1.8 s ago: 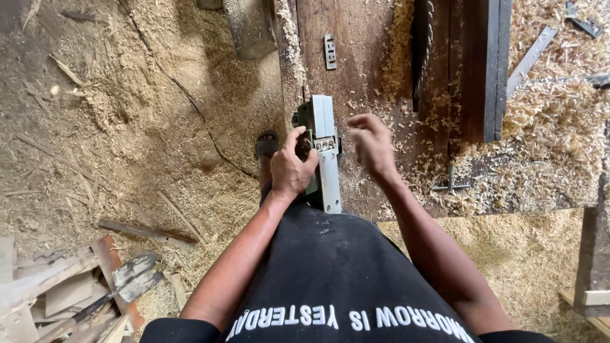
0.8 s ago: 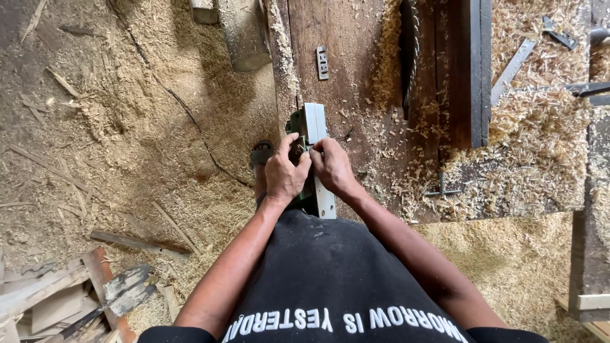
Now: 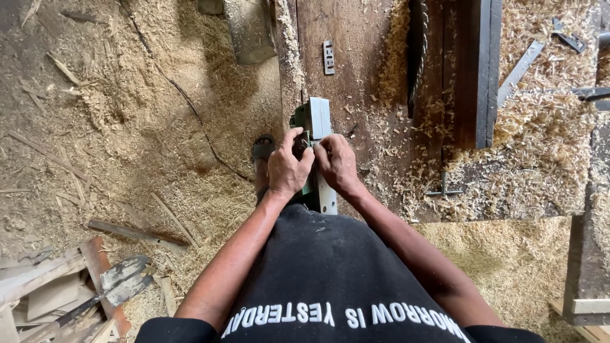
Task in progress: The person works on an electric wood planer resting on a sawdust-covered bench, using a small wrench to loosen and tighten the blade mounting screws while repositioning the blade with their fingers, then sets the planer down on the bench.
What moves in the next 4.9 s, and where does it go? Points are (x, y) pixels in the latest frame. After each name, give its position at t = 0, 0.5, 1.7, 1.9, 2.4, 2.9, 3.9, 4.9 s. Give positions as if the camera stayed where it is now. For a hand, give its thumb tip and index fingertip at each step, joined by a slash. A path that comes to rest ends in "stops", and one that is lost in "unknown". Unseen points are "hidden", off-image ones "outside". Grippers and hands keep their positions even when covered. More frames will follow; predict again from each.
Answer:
left hand: (307, 149)/(299, 131) (306, 149)/(299, 132) (297, 144)/(298, 131) stops

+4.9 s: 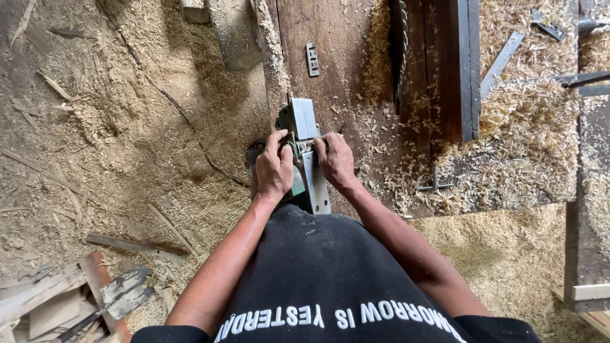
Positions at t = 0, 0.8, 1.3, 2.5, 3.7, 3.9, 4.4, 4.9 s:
green and silver electric planer: (304, 156) (304, 157) (304, 156) (302, 155) (303, 154) (302, 153) (307, 150) (312, 145)
left hand: (285, 145)/(283, 130) (283, 143)/(283, 130) (283, 145)/(283, 131) (282, 143)/(282, 130) (283, 142)/(282, 128) (282, 141)/(282, 126) (286, 135)/(285, 124) (292, 132)/(289, 118)
right hand: (317, 139)/(324, 144) (315, 141)/(323, 144) (317, 139)/(323, 144) (316, 140)/(321, 143) (315, 137)/(322, 142) (315, 135)/(321, 141) (316, 135)/(321, 131) (323, 126)/(328, 123)

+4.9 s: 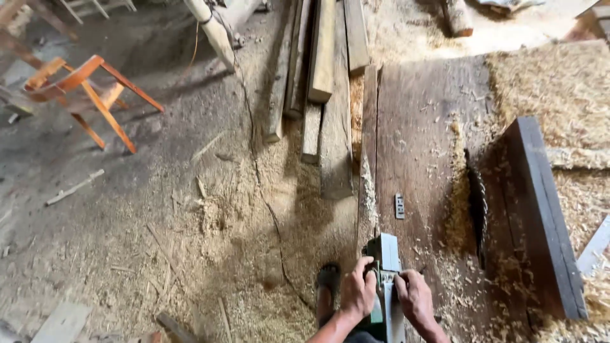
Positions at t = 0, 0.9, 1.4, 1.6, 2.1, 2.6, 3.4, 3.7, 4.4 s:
right hand: (397, 275)/(402, 274) (400, 278)/(405, 278) (403, 276)/(406, 279) (402, 278)/(407, 278) (403, 274)/(407, 279) (401, 274)/(407, 279) (400, 276)/(404, 277) (439, 271)/(445, 263) (462, 295)/(461, 286)

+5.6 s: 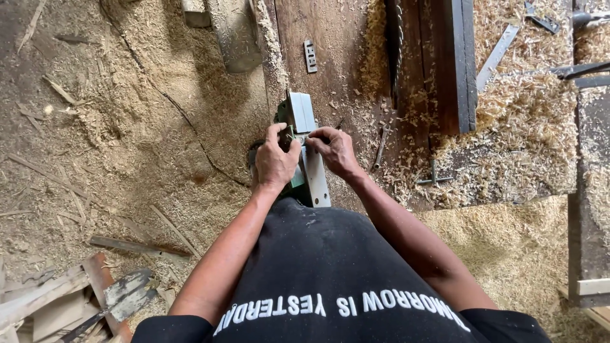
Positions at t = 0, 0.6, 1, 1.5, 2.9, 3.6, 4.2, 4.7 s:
right hand: (310, 139)/(309, 137) (311, 140)/(310, 138) (310, 132)/(321, 146) (309, 130)/(317, 142) (308, 139)/(316, 133) stops

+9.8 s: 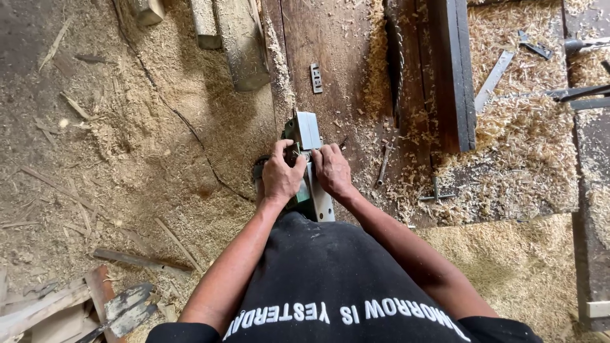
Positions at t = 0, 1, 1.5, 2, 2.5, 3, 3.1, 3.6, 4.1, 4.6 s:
right hand: (314, 153)/(320, 154) (315, 158)/(314, 156) (317, 162)/(314, 158) (313, 154)/(320, 156) (321, 160)/(317, 156) (316, 154)/(320, 160) (316, 155)/(321, 159) (311, 159)/(308, 160) (314, 154)/(318, 158) (319, 148)/(324, 159)

